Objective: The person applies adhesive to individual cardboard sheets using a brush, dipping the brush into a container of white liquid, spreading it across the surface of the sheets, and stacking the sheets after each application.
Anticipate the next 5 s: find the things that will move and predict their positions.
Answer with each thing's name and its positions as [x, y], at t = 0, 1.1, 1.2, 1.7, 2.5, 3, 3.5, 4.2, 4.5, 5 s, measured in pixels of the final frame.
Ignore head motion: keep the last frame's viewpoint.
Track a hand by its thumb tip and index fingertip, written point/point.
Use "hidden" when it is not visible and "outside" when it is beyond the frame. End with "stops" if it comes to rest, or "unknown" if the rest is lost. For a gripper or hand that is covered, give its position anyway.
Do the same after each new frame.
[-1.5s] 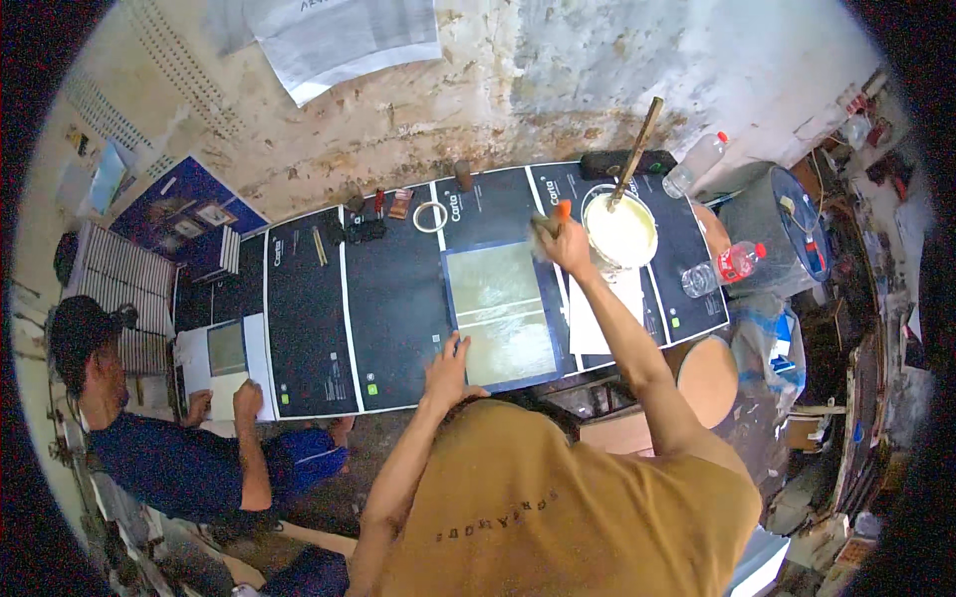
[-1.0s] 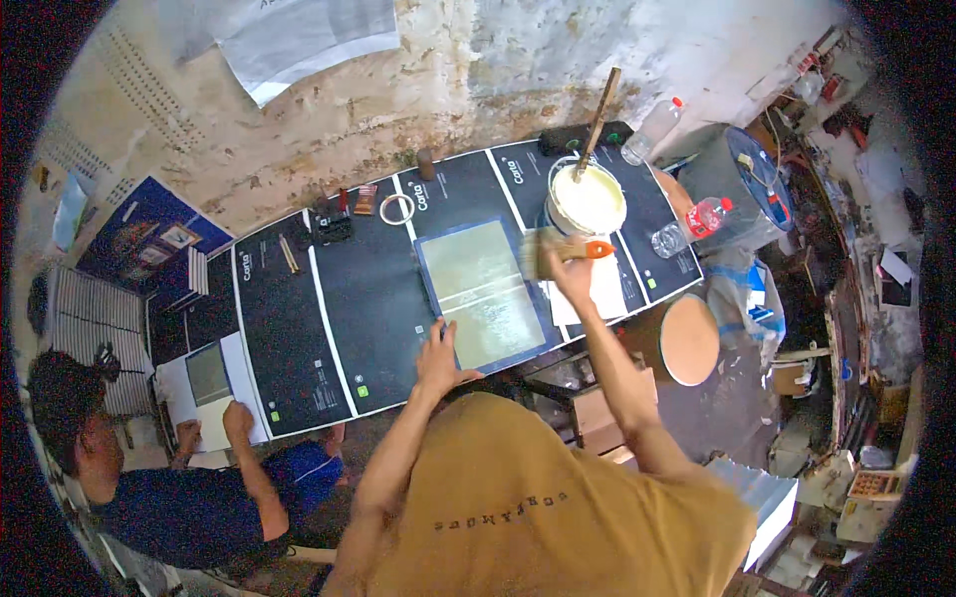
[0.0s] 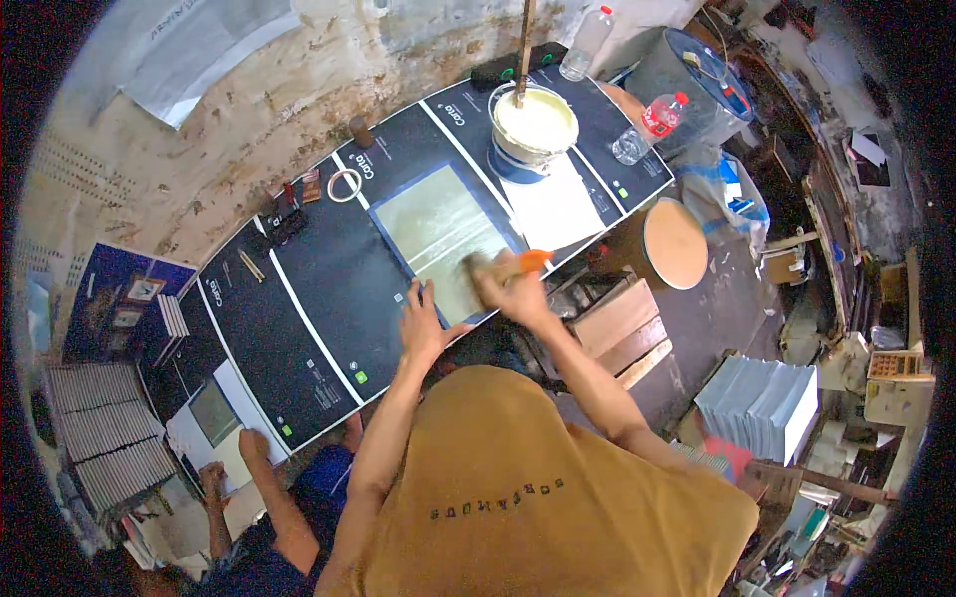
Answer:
orange-handled glue brush: [502, 272] [446, 144] [446, 154] [348, 180] [414, 303] [420, 295] [442, 249] [476, 348] [482, 354] [449, 292]
left hand: [467, 327]/[427, 281] [466, 329]/[424, 283] [467, 332]/[425, 287] [468, 331]/[430, 283] [425, 164]/[407, 197] [426, 166]/[407, 190] [433, 170]/[411, 185] [433, 174]/[418, 185] [433, 178]/[414, 187] [429, 179]/[411, 190]
right hand: [493, 265]/[509, 268] [446, 155]/[453, 146] [439, 174]/[440, 166] [357, 193]/[354, 185] [423, 288]/[405, 287] [422, 291]/[411, 285] [445, 263]/[430, 254] [484, 341]/[466, 334] [491, 348]/[474, 339] [456, 297]/[436, 287]

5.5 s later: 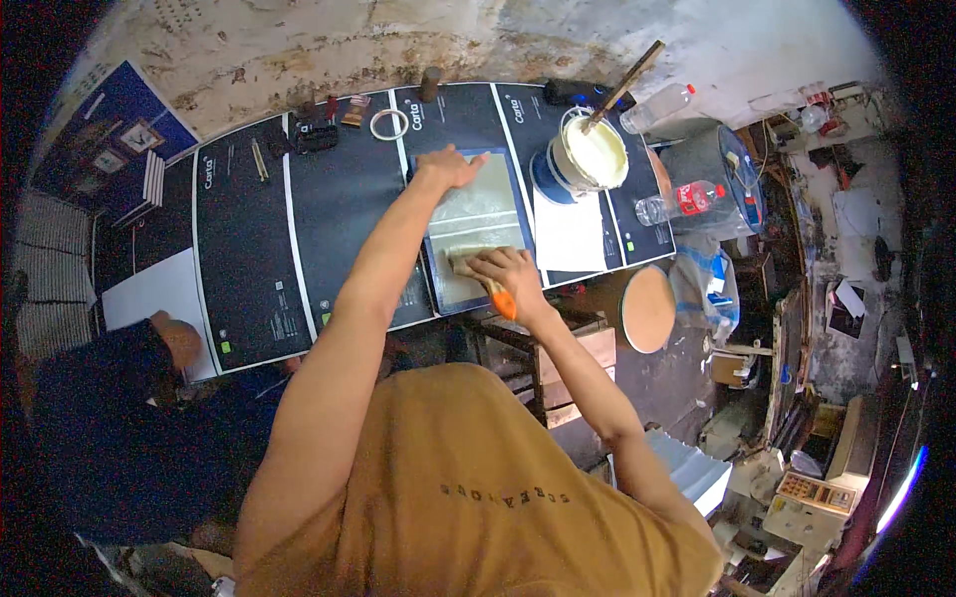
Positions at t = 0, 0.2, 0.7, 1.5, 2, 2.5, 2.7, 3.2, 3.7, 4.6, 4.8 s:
orange-handled glue brush: [487, 281] [508, 331] [521, 318] [553, 295] [587, 306] [472, 196] [547, 199] [549, 213] [526, 141] [415, 149] [421, 155]
left hand: [487, 157]/[461, 165] [485, 163]/[460, 167] [479, 167]/[456, 166] [479, 168]/[448, 157] [472, 178]/[452, 165] [467, 302]/[440, 261] [467, 301]/[439, 262] [463, 299]/[437, 263] [465, 302]/[437, 263] stops
right hand: [488, 294]/[472, 277] [517, 327]/[499, 316] [527, 317]/[514, 309] [556, 297]/[546, 291] [586, 306]/[579, 299] [465, 194]/[480, 205] [535, 190]/[541, 200] [537, 205]/[541, 213] [520, 159]/[525, 151] [413, 155]/[421, 143] [425, 173]/[424, 162]

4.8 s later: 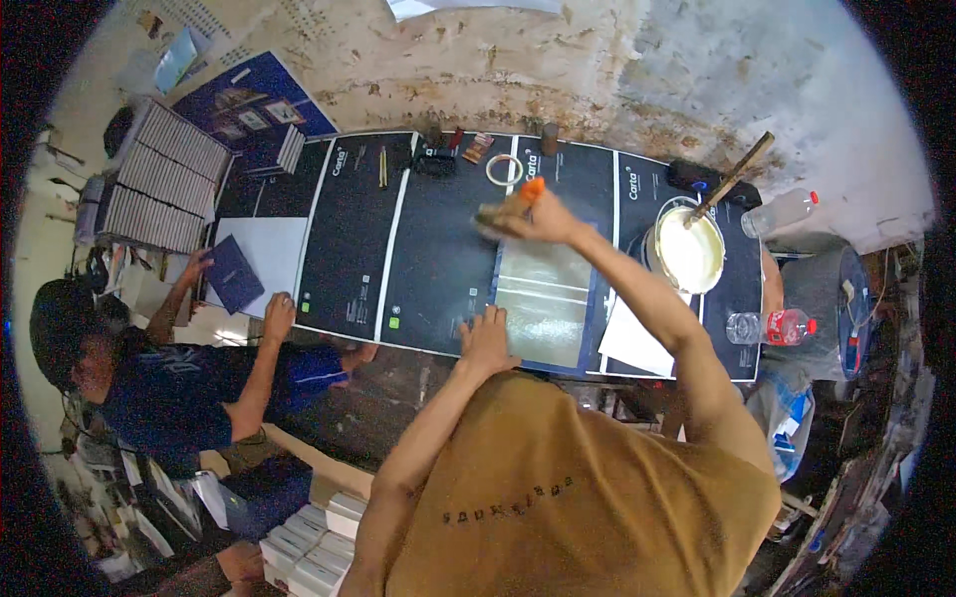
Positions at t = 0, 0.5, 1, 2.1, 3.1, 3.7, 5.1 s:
orange-handled glue brush: [509, 209] [583, 259] [588, 264] [659, 393] [503, 403] [616, 408] [584, 235]
left hand: [516, 359]/[501, 314] [516, 359]/[503, 312] [515, 359]/[505, 313] [523, 304]/[515, 273] [568, 245]/[551, 229] [525, 252]/[515, 227] [480, 270]/[471, 262]
right hand: [508, 227]/[513, 216] [572, 279]/[580, 264] [579, 284]/[593, 272] [642, 373]/[646, 375] [513, 401]/[506, 392] [611, 417]/[616, 405] [582, 232]/[591, 240]

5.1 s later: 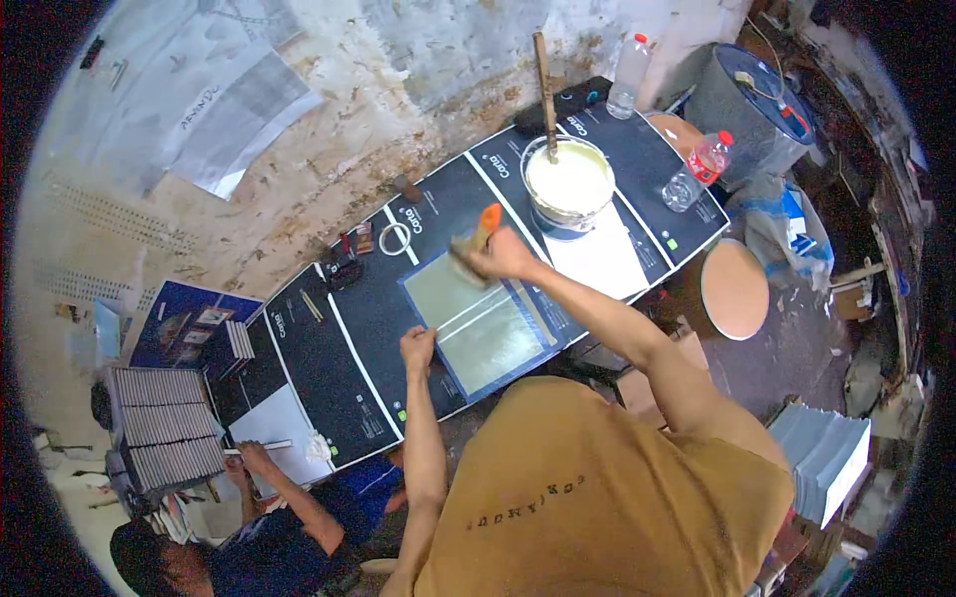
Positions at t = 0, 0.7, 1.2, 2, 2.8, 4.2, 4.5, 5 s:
orange-handled glue brush: [475, 245] [582, 345] [700, 351] [568, 156] [571, 140] [523, 331] [552, 325] [531, 326]
blue-edged cardboard cover sheet: [472, 316] [474, 315] [385, 384] [353, 394] stops
left hand: [432, 331]/[422, 330] [438, 327]/[435, 324] [361, 384]/[355, 382] [387, 474]/[391, 469] [422, 391]/[413, 384] [494, 391]/[464, 344] stops
right hand: [469, 245]/[485, 244] [578, 342]/[592, 335] [709, 348]/[707, 343] [566, 149]/[581, 151] [557, 140]/[569, 133] [514, 329]/[530, 334] [525, 328]/[540, 330] [522, 328]/[536, 318]

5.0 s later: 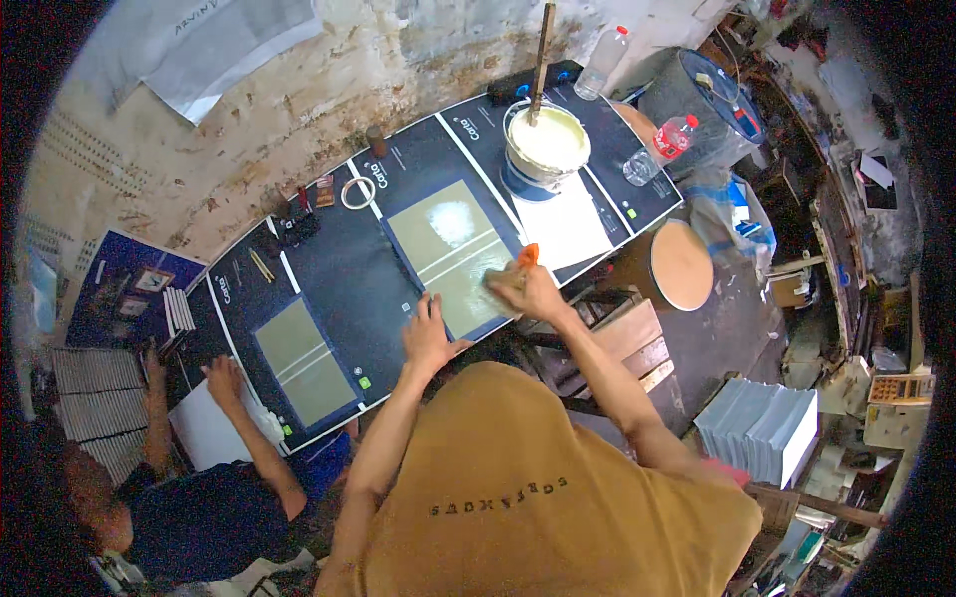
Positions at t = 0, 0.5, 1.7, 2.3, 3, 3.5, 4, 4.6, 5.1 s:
orange-handled glue brush: [511, 275] [482, 209] [370, 170] [434, 158] [503, 217] [562, 237] [564, 271] [530, 231] [457, 140]
right hand: [504, 274]/[514, 268] [467, 212]/[474, 207] [378, 190]/[383, 178] [422, 167]/[427, 157] [491, 216]/[499, 216] [538, 233]/[547, 239] [541, 267]/[550, 276] [511, 237]/[523, 240] [449, 154]/[453, 146]

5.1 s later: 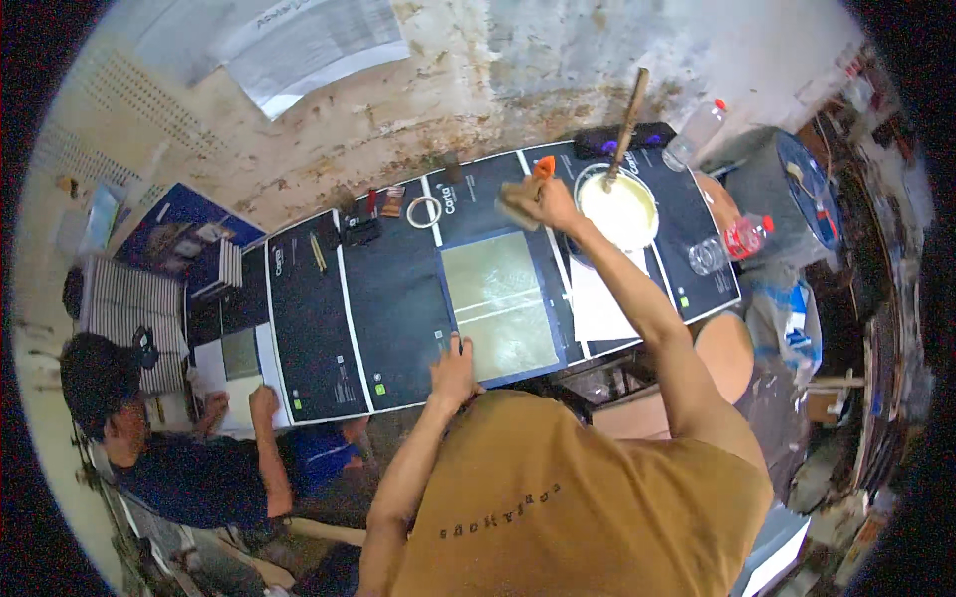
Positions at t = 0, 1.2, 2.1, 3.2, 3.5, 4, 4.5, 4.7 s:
orange-handled glue brush: [529, 190] [443, 337] [481, 317] [447, 371] [487, 359] [493, 418] [483, 381] [506, 410]
left hand: [480, 392]/[466, 340] [486, 221]/[475, 245] [493, 226]/[464, 235] [492, 231]/[476, 234] [495, 232]/[480, 235] stops
right hand: [517, 202]/[524, 194] [457, 324]/[450, 320] [481, 322]/[470, 307] [461, 365]/[453, 355] [492, 363]/[483, 347] [503, 414]/[490, 401] [490, 386]/[477, 371] [512, 401]/[500, 391]

